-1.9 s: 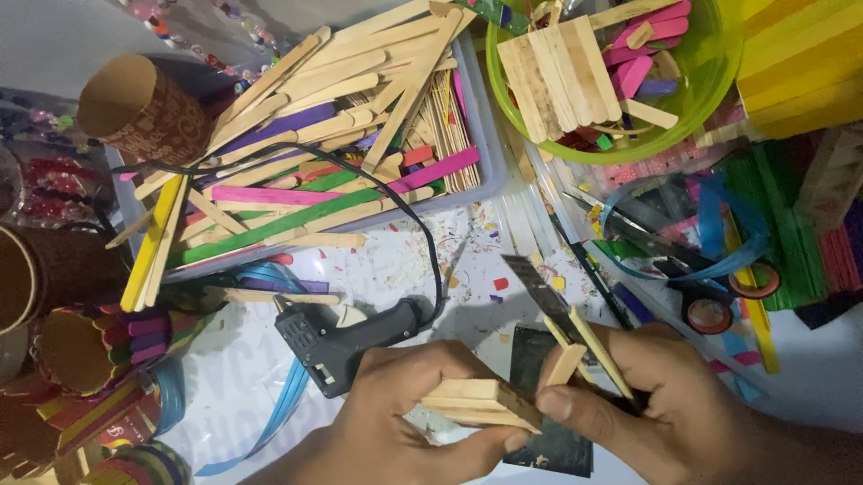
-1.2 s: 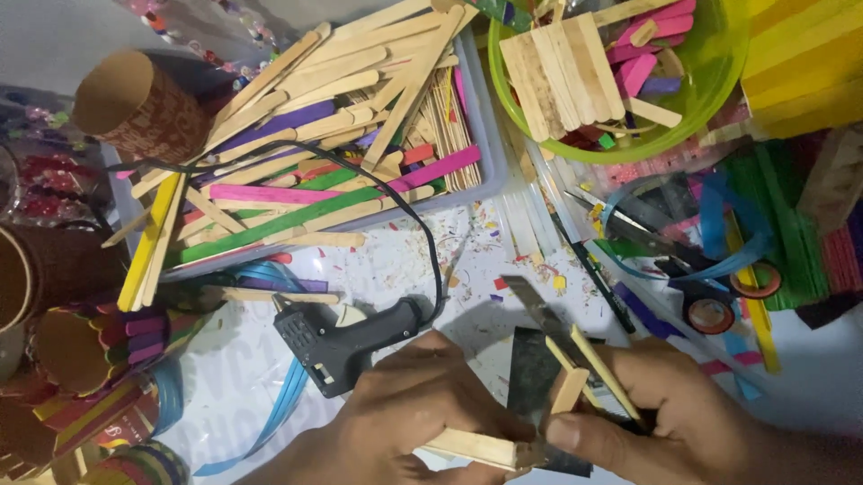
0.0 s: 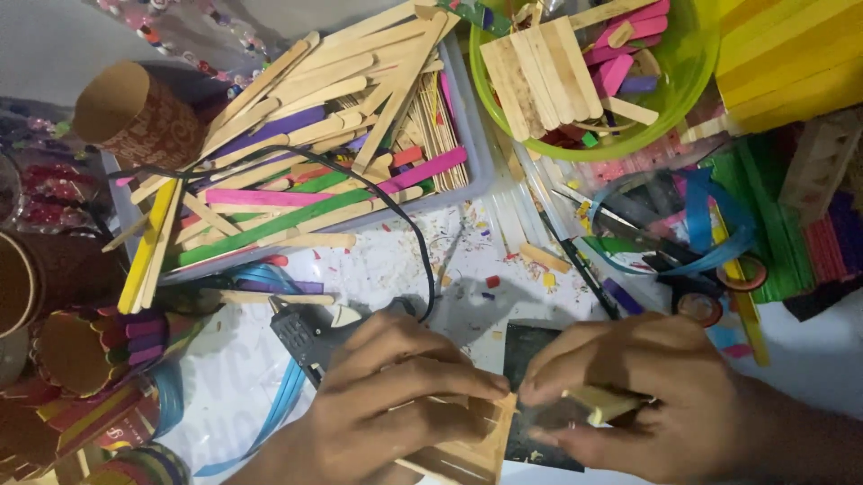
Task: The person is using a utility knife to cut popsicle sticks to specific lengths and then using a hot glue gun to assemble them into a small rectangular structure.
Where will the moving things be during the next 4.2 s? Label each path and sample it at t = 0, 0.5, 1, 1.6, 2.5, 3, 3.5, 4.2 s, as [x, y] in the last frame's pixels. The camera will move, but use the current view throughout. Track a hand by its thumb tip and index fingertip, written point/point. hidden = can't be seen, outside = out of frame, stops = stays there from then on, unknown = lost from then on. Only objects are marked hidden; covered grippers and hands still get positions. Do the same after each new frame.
yellow utility knife: [601, 403] [525, 345] [572, 364] [582, 383] [553, 394] [549, 402] [554, 395] [548, 401]
small rectangular popsicle stick structure: [465, 438] [512, 440] [495, 400] [482, 393] [467, 436] [466, 444] [464, 442] [466, 449]
left hand: [437, 470]/[484, 428] [504, 409]/[498, 412] [503, 440]/[514, 340] [446, 363]/[471, 342] [446, 400]/[454, 381] [447, 409]/[446, 396] [446, 409]/[445, 396] [454, 418]/[453, 406]
right hand: [547, 431]/[530, 392] [521, 380]/[537, 397] [548, 384]/[559, 375] [639, 376]/[578, 325] [574, 374]/[539, 370] [583, 374]/[531, 370] [570, 393]/[562, 361] [583, 368]/[529, 365]

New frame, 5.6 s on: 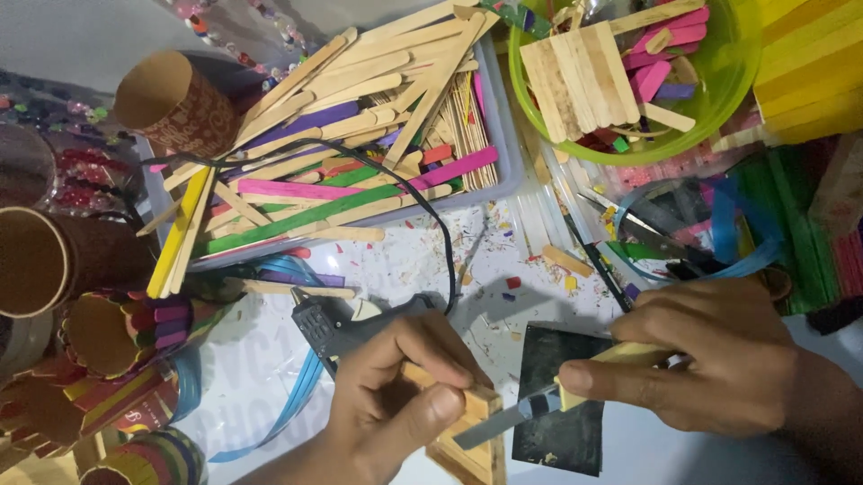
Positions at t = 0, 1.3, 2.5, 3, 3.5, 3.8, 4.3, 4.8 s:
yellow utility knife: [569, 389] [558, 420] [559, 412] [583, 393] [564, 374] [572, 373] [622, 291] [537, 387]
small rectangular popsicle stick structure: [467, 430] [475, 440] [472, 448] [475, 452] [492, 406] [497, 411] [476, 426] [455, 430]
left hand: [455, 384]/[461, 379] [460, 402]/[464, 397] [454, 405]/[459, 404] [460, 414]/[460, 410] [500, 378]/[497, 361] [525, 404]/[509, 367] [494, 402]/[485, 375] [460, 381]/[465, 374]
right hand: [606, 362]/[568, 358] [583, 385]/[547, 401] [595, 376]/[549, 386] [593, 377]/[579, 354] [537, 390]/[517, 356] [544, 392]/[543, 380] [598, 314]/[570, 308] [564, 396]/[537, 342]

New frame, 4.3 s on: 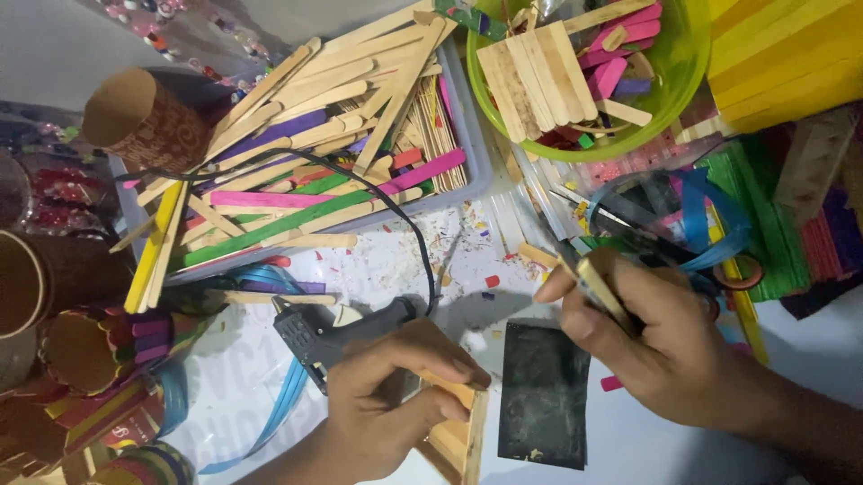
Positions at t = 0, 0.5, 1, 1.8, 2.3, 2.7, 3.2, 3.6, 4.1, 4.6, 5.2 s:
yellow utility knife: [596, 286] [516, 383] [517, 396] [524, 396] [515, 416] [518, 417] [514, 421] [525, 394] [570, 360] [561, 438] [541, 248]
small rectangular popsicle stick structure: [452, 424] [433, 430] [426, 430] [421, 436] [432, 447] [436, 449] [433, 451] [424, 442] [449, 427] [476, 427] [463, 398]
left hand: [469, 400]/[461, 374] [437, 381]/[443, 374] [409, 391]/[417, 369] [404, 394]/[415, 380] [433, 416]/[424, 387] [436, 419]/[430, 390] [431, 423]/[431, 393] [414, 406]/[416, 382] [445, 422]/[416, 389] [502, 421]/[483, 386] [496, 403]/[492, 372]
right hand: [572, 309]/[548, 304] [543, 392]/[514, 339] [558, 372]/[518, 377] [572, 365]/[523, 381] [570, 378]/[515, 393] [555, 384]/[513, 402] [570, 392]/[512, 402] [582, 369]/[526, 371] [576, 370]/[543, 306] [545, 387]/[512, 388] [565, 284]/[547, 234]

